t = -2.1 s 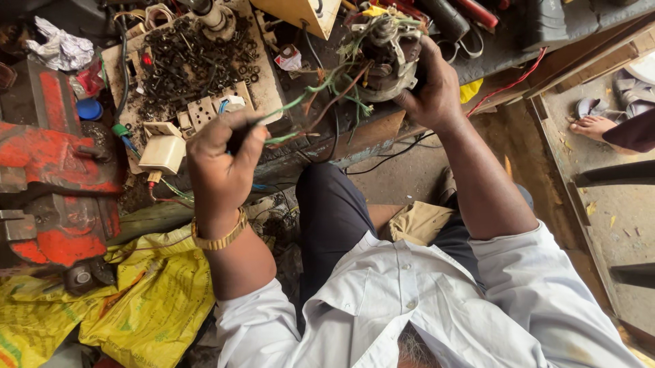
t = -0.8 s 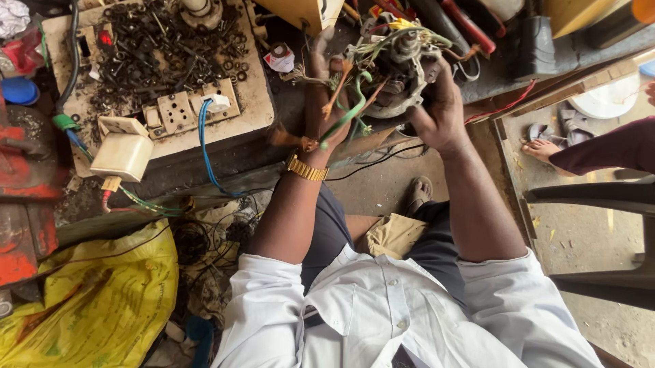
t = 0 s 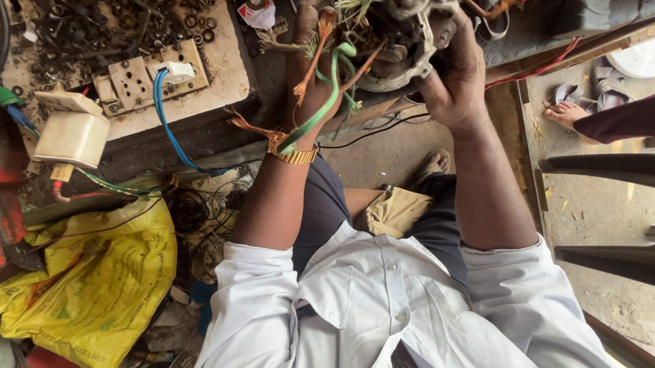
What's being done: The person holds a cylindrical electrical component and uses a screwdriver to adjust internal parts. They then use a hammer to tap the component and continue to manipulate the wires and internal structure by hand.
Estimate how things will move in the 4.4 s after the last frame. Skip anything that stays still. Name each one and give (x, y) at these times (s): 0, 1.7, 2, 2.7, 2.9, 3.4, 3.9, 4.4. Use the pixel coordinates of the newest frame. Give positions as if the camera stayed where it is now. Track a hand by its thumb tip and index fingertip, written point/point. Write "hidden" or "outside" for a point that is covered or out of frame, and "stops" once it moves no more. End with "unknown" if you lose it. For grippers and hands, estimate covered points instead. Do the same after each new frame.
electric motor with loose wires: (394, 43) (396, 72) (398, 66) (400, 43) (398, 38) (385, 55) (375, 68) (398, 25)
left hand: (343, 42)/outside (355, 66)/(352, 64) (360, 69)/(355, 43) (360, 39)/outside (357, 37)/outside (310, 48)/(310, 47) (329, 54)/(324, 30) (339, 48)/outside

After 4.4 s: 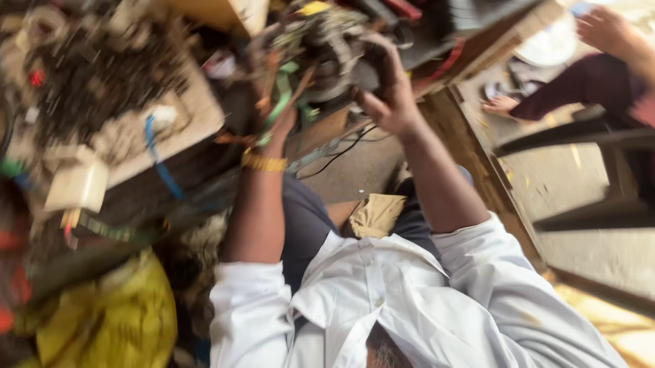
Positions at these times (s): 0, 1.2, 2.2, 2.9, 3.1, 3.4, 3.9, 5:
electric motor with loose wires: (330, 53) (340, 61) (341, 65) (343, 69) (344, 70) (345, 70) (344, 69) (346, 84)
left hand: (290, 79)/(265, 42) (287, 57)/(273, 32) (296, 64)/(289, 46) (299, 70)/(296, 60) (300, 70)/(297, 62) (300, 72)/(298, 66) (301, 74)/(302, 72) unknown
right hand: (357, 91)/(369, 42) (347, 89)/(348, 38) (338, 89)/(343, 49) (342, 91)/(344, 51) (341, 91)/(345, 52) (341, 91)/(345, 51) (340, 90)/(344, 52) (351, 80)/(352, 66)

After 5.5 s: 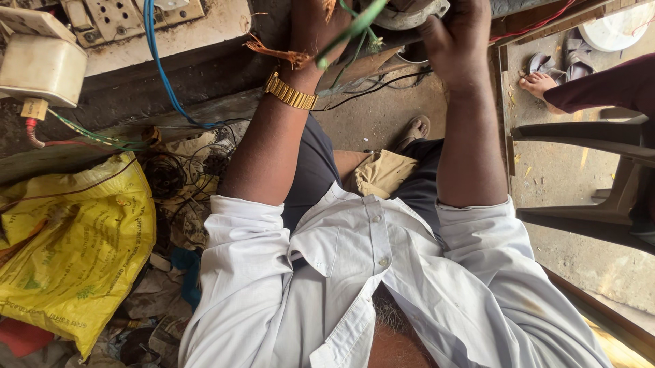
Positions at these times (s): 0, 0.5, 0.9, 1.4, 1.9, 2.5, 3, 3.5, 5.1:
electric motor with loose wires: (407, 13) (403, 13) outside outside outside outside outside (402, 117) (483, 200)

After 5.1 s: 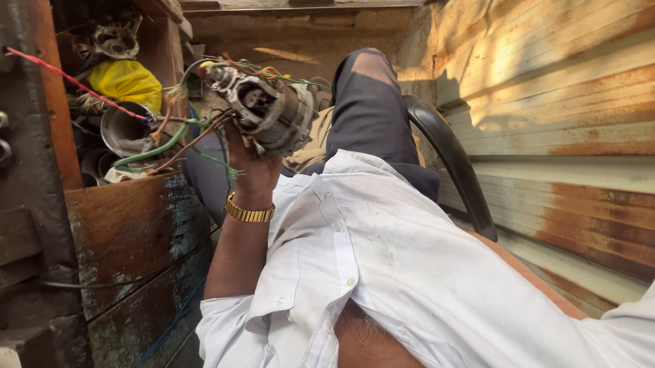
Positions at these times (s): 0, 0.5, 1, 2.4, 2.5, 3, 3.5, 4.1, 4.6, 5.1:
electric motor with loose wires: (264, 108) (257, 113) (257, 116) (301, 89) (307, 83) (330, 70) (343, 71) (343, 73) (338, 68) (338, 69)
left hand: (225, 122)/(247, 94) (218, 126)/(237, 99) (220, 128)/(239, 101) (270, 95)/(300, 78) (277, 89)/(307, 76) (301, 76)/(330, 67) (315, 76)/(339, 70) (314, 76)/(340, 71) (316, 75)/(340, 67) (310, 70)/(343, 66)

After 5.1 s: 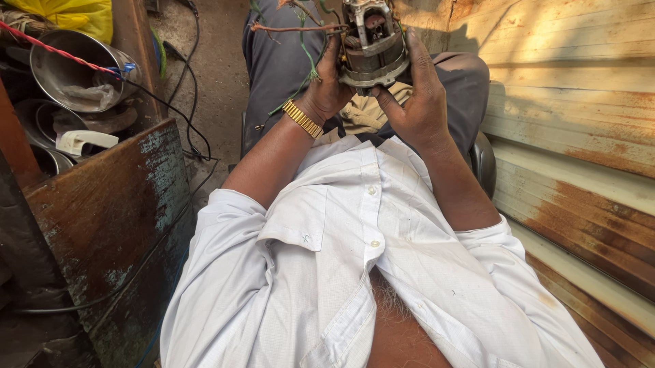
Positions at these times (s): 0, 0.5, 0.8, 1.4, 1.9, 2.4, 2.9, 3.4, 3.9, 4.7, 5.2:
electric motor with loose wires: (372, 43) (369, 47) (373, 44) (380, 39) (376, 34) (379, 37) (349, 52) (321, 93) (267, 117) (110, 240) (53, 203)
left hand: (334, 35)/(371, 33) (329, 35)/(369, 33) (334, 34)/(372, 33) (348, 31)/(380, 27) (345, 23)/(378, 24) (347, 21)/(380, 22) (304, 52)/(336, 25) (326, 145)/(300, 73) (298, 155)/(250, 106) (165, 263)/(51, 249) unknown
right hand: (372, 90)/(413, 31) (368, 92)/(408, 36) (374, 91)/(411, 34) (377, 92)/(414, 36) (374, 85)/(409, 33) (376, 86)/(408, 31) (357, 109)/(384, 41) (344, 140)/(358, 81) (301, 155)/(281, 106) (170, 234)/(104, 200) unknown

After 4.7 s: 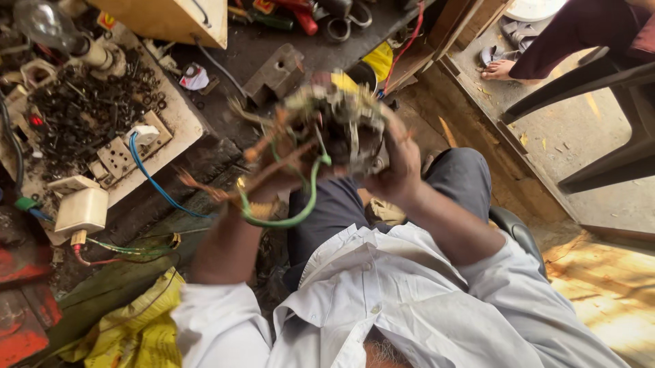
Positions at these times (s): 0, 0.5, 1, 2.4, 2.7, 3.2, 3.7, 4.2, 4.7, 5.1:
electric motor with loose wires: (338, 131) (328, 96) (320, 66) (273, 50) (288, 45) (298, 46) (293, 55) (309, 45) (313, 47) (311, 50)

